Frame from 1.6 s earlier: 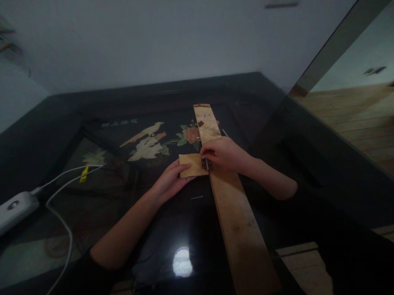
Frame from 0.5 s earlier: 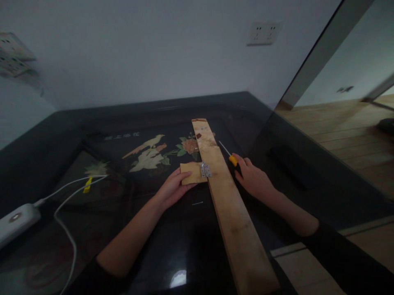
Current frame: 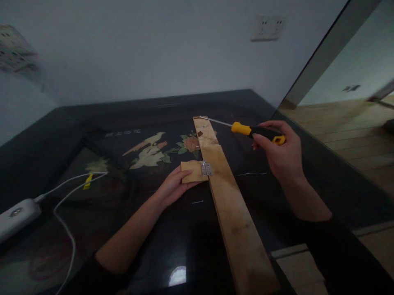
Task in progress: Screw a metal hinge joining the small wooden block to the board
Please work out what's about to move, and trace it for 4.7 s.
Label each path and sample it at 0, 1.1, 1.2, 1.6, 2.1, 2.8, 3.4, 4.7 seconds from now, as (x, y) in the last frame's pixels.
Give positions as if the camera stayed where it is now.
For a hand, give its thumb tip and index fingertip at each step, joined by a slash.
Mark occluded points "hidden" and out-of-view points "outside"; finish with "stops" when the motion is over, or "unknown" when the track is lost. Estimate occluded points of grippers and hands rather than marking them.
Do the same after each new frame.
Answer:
yellow and black screwdriver: (245, 130) (249, 145) (249, 145) (249, 145) (239, 137) (221, 124) (220, 119) (222, 122)
right hand: (253, 135)/(260, 126) (264, 134)/(266, 131) stops

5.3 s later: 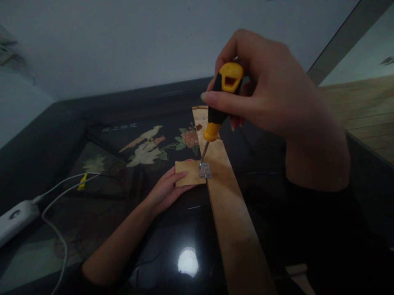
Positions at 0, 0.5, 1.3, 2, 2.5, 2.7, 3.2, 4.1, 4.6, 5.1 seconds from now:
yellow and black screwdriver: (216, 117) (212, 120) (214, 118) (211, 124) (212, 125) (208, 128) (210, 128) (201, 132) (194, 133) (195, 135)
right hand: (199, 100)/(214, 81) (206, 112)/(197, 81) (194, 94)/(199, 83) (197, 101)/(199, 94) (190, 102)/(198, 94) (202, 116)/(187, 96) (195, 111)/(195, 103) (183, 115)/(179, 104) (178, 116)/(163, 99) (175, 116)/(163, 103)

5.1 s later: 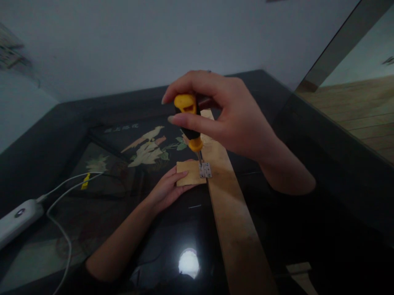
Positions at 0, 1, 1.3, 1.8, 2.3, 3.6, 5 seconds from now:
yellow and black screwdriver: (193, 134) (189, 137) (187, 137) (189, 135) (193, 137) (177, 139) (182, 137)
left hand: (189, 173)/(191, 159) (190, 172)/(191, 158) (190, 173)/(190, 158) (190, 173)/(189, 158) (196, 188)/(189, 155) (197, 186)/(199, 166) (198, 185)/(200, 165)
right hand: (174, 116)/(163, 104) (166, 126)/(155, 104) (173, 121)/(146, 105) (177, 120)/(150, 104) (175, 125)/(152, 107) (158, 124)/(133, 109) (159, 119)/(139, 107)

